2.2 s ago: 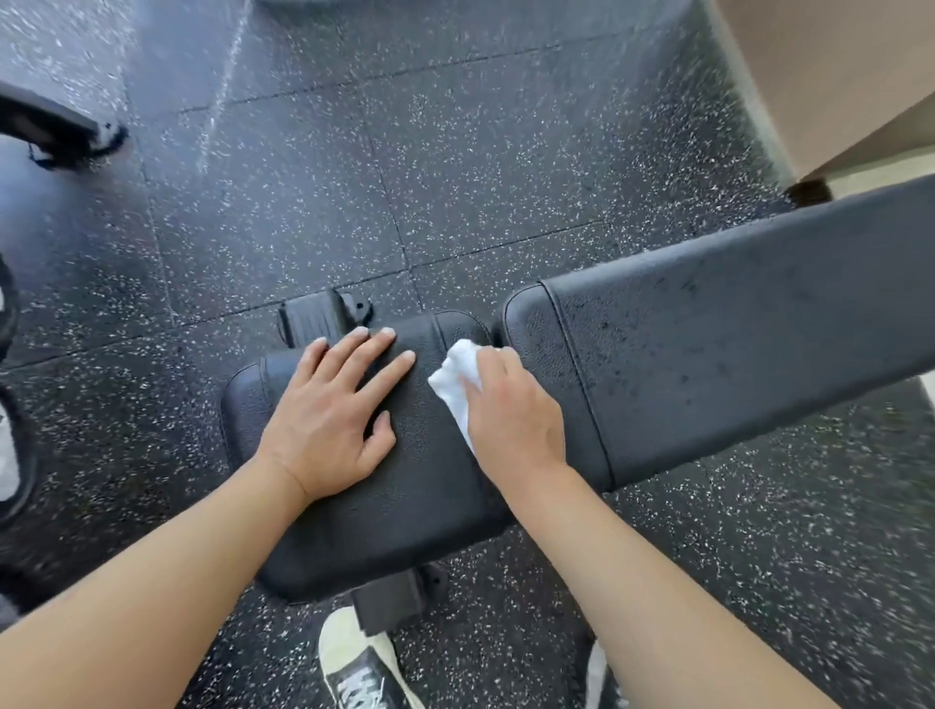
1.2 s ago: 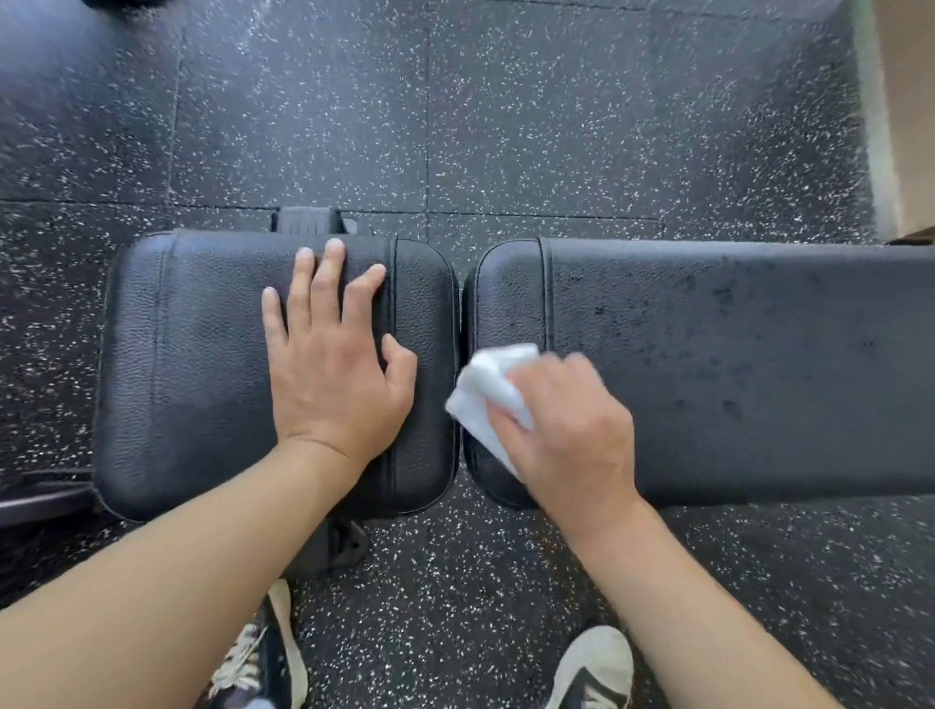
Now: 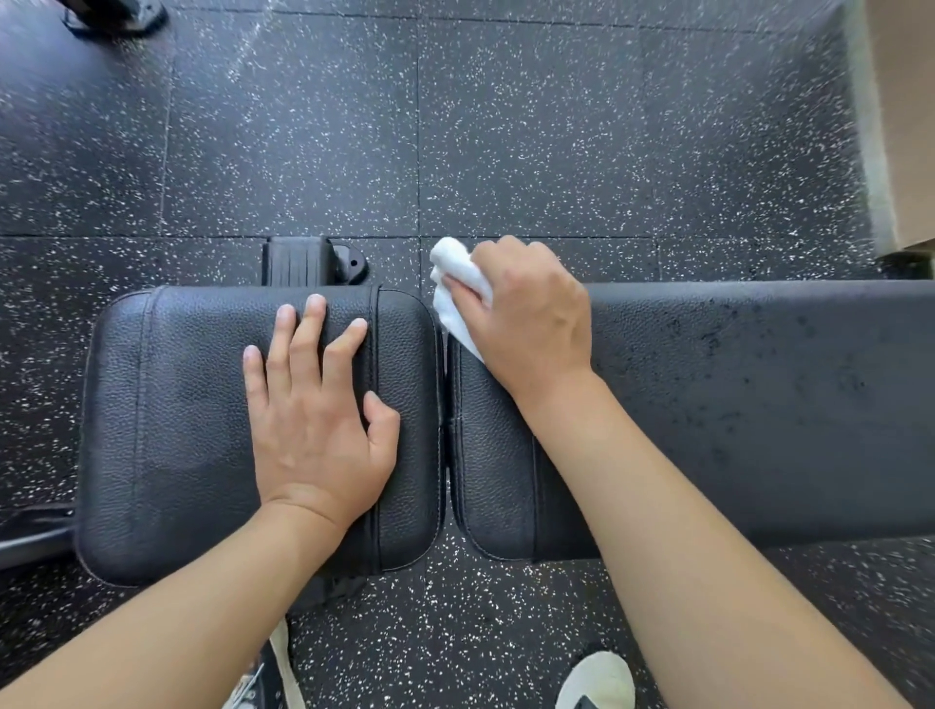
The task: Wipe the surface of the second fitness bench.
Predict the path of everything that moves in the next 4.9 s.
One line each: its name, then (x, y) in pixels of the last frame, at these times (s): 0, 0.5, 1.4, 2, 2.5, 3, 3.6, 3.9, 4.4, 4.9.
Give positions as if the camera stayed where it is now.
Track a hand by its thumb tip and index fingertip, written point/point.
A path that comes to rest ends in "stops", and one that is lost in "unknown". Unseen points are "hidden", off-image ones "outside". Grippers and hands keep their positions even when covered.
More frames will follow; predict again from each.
white cleaning cloth: (459, 288) (618, 313) (553, 344) (493, 481) (474, 527) (518, 390) (790, 481) (614, 443) (688, 425) (719, 489)
left hand: (368, 397)/(346, 326) (369, 397)/(347, 327) (369, 397)/(348, 328) (370, 394)/(350, 327) (370, 395)/(351, 328) (369, 397)/(353, 327) (580, 345)/(568, 290) stops
right hand: (456, 271)/(490, 290) (615, 297)/(638, 318) (560, 338)/(583, 350) (511, 460)/(531, 469) (481, 536)/(502, 535) (531, 389)/(550, 393) (819, 479)/(811, 480) (610, 454)/(626, 461) (701, 423)/(702, 430) (744, 479)/(758, 510)

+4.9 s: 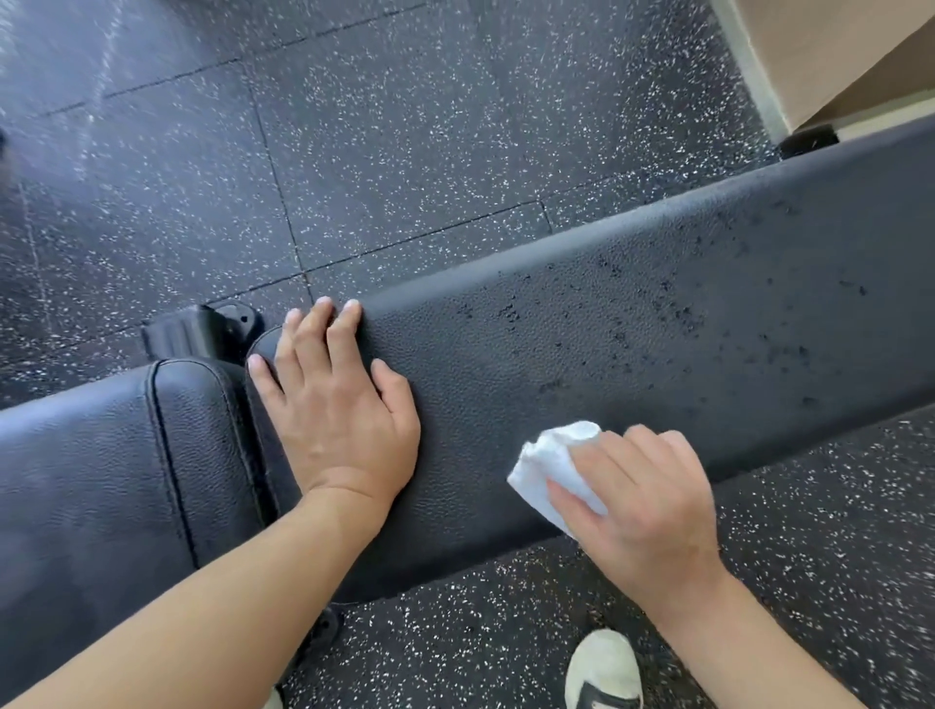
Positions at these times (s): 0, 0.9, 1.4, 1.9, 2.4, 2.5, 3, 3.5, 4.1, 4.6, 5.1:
white cleaning cloth: (552, 465) (508, 277) (345, 259) (544, 200) (465, 311) (552, 318) (431, 406) (471, 410) (648, 367) (492, 451) (702, 444)
left hand: (377, 364)/(344, 311) (376, 363)/(342, 311) (375, 365)/(338, 315) (376, 364)/(343, 310) (377, 364)/(343, 312) (378, 364)/(344, 312) (372, 363)/(343, 309) (373, 365)/(342, 312) (377, 363)/(345, 312) (378, 379)/(342, 310) (578, 365)/(544, 304)
right hand: (576, 447)/(593, 477) (521, 269)/(549, 283) (345, 261)/(371, 268) (554, 194)/(574, 215) (476, 305)/(498, 310) (565, 309)/(588, 320) (432, 411)/(453, 424) (491, 408)/(509, 409) (649, 363)/(672, 386) (511, 428)/(529, 442) (729, 424)/(745, 443)

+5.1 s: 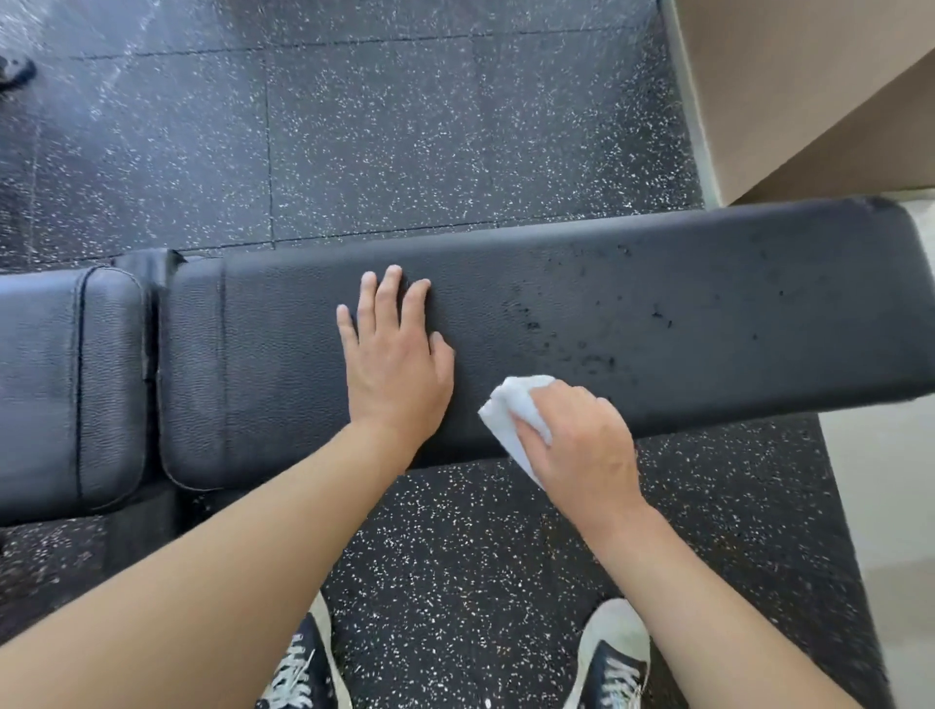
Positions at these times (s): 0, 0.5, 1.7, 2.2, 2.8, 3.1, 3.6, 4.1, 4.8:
white cleaning cloth: (513, 415) (475, 377) (524, 356) (509, 220) (553, 225) (431, 257) (511, 208) (647, 192) (514, 305)
right hand: (536, 403)/(545, 420) (478, 389)/(488, 396) (573, 365)/(550, 355) (508, 212)/(532, 229) (555, 216)/(577, 237) (433, 268)/(455, 272) (508, 203)/(528, 215) (650, 186)/(673, 203) (523, 275)/(558, 311)

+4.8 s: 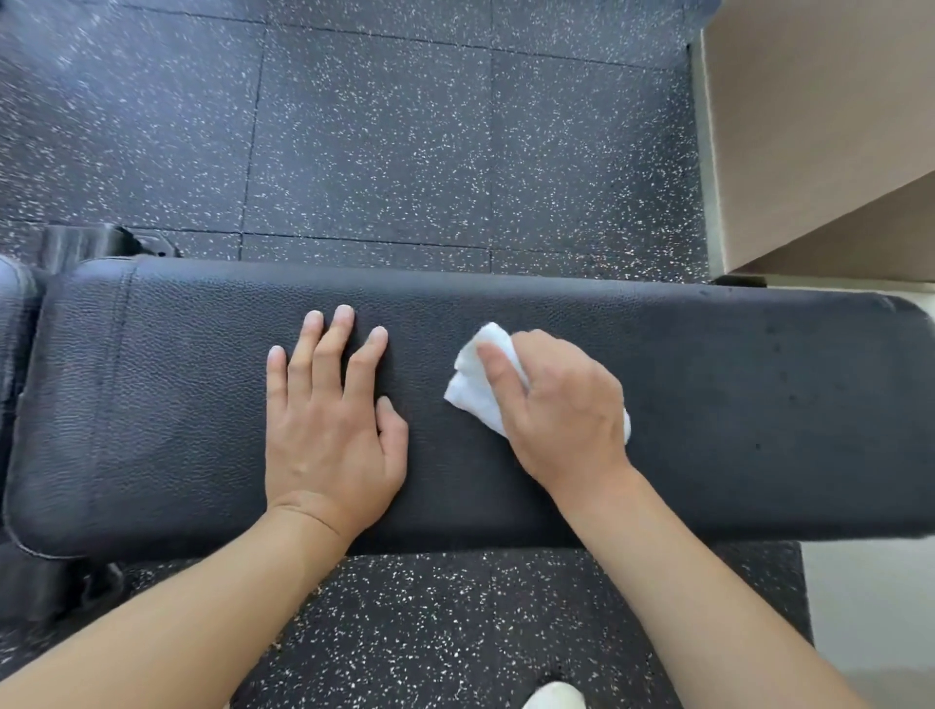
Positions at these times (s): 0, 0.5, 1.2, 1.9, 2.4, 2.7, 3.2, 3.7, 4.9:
white cleaning cloth: (481, 376) (408, 338) (417, 351) (532, 404) (725, 441) (660, 496) (833, 472) (725, 440) (766, 435)
left hand: (381, 399)/(367, 334) (383, 403)/(371, 339) (385, 398)/(372, 331) (386, 402)/(368, 337) (446, 451)/(478, 402) (574, 387)/(580, 335) (608, 341)/(604, 297) (619, 346)/(601, 294) (606, 344)/(594, 294)
right hand: (496, 341)/(533, 389) (404, 314)/(439, 342) (423, 332)/(450, 362) (548, 390)/(561, 423) (754, 429)/(757, 449) (670, 485)/(688, 509) (849, 466)/(864, 492) (724, 432)/(743, 436) (779, 413)/(783, 440)

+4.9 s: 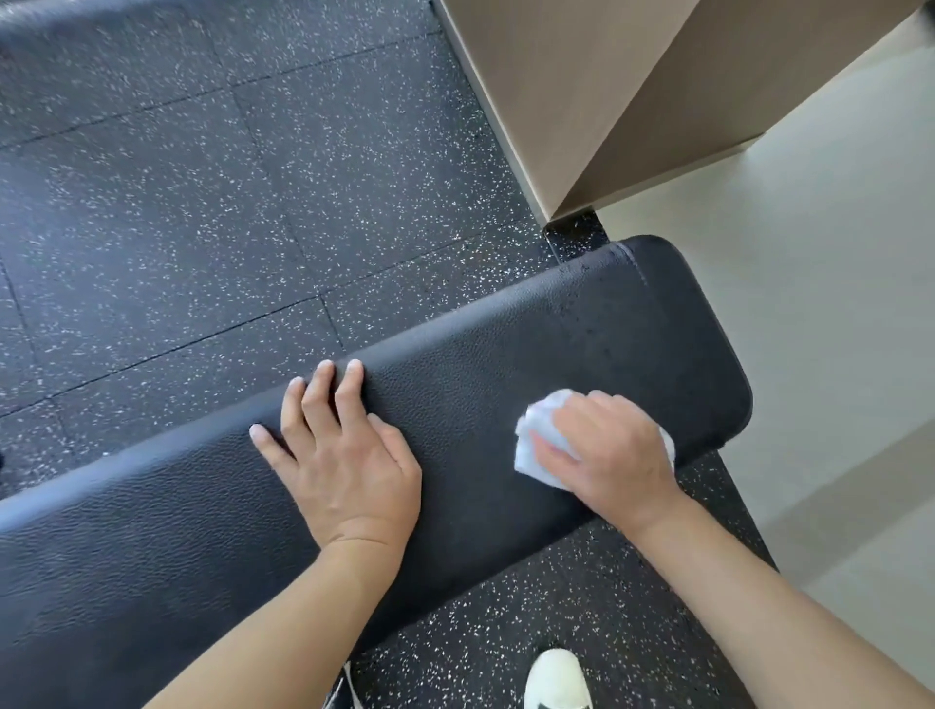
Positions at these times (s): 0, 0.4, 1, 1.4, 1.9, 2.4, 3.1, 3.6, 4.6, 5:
white cleaning cloth: (546, 434) (373, 333) (432, 366) (626, 415) (440, 420) (567, 365) (577, 263) (528, 292) (579, 293) (626, 380)
left hand: (370, 420)/(344, 374) (369, 423)/(345, 373) (367, 422)/(343, 373) (368, 420)/(343, 370) (369, 421)/(345, 372) (366, 421)/(340, 372) (369, 420)/(342, 373) (394, 443)/(401, 378) (542, 368)/(534, 322) (538, 366)/(541, 322)
right hand: (548, 412)/(565, 430) (376, 333)/(398, 345) (440, 357)/(459, 364) (627, 394)/(620, 395) (441, 410)/(456, 405) (565, 342)/(584, 353) (578, 248)/(598, 265) (539, 291)/(551, 294) (593, 296)/(594, 293) (633, 388)/(655, 400)

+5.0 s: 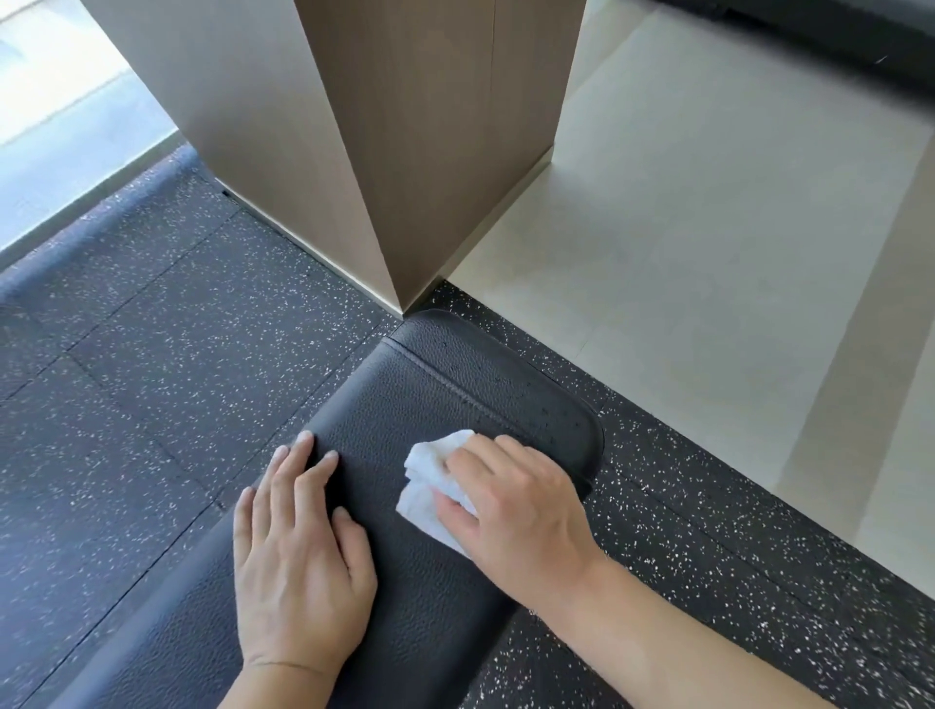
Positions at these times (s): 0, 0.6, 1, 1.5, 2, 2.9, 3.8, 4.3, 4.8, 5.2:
white cleaning cloth: (435, 481) (389, 489) (440, 352) (464, 388) (395, 306) (422, 303) (578, 395) (488, 638) (485, 656) outside
left hand: (339, 517)/(331, 463) (339, 515)/(330, 469) (335, 516)/(329, 465) (339, 515)/(331, 460) (337, 517)/(327, 459) (340, 515)/(330, 458) (342, 515)/(329, 461) (307, 627)/(322, 536) outside/(285, 652) outside/(278, 660)
right hand: (452, 483)/(472, 488) (399, 495)/(410, 486) (446, 344)/(465, 355) (470, 378)/(474, 369) (400, 294)/(415, 299) (402, 289)/(413, 305) (587, 371)/(592, 401) (525, 614)/(510, 627) (524, 634)/(505, 641) outside

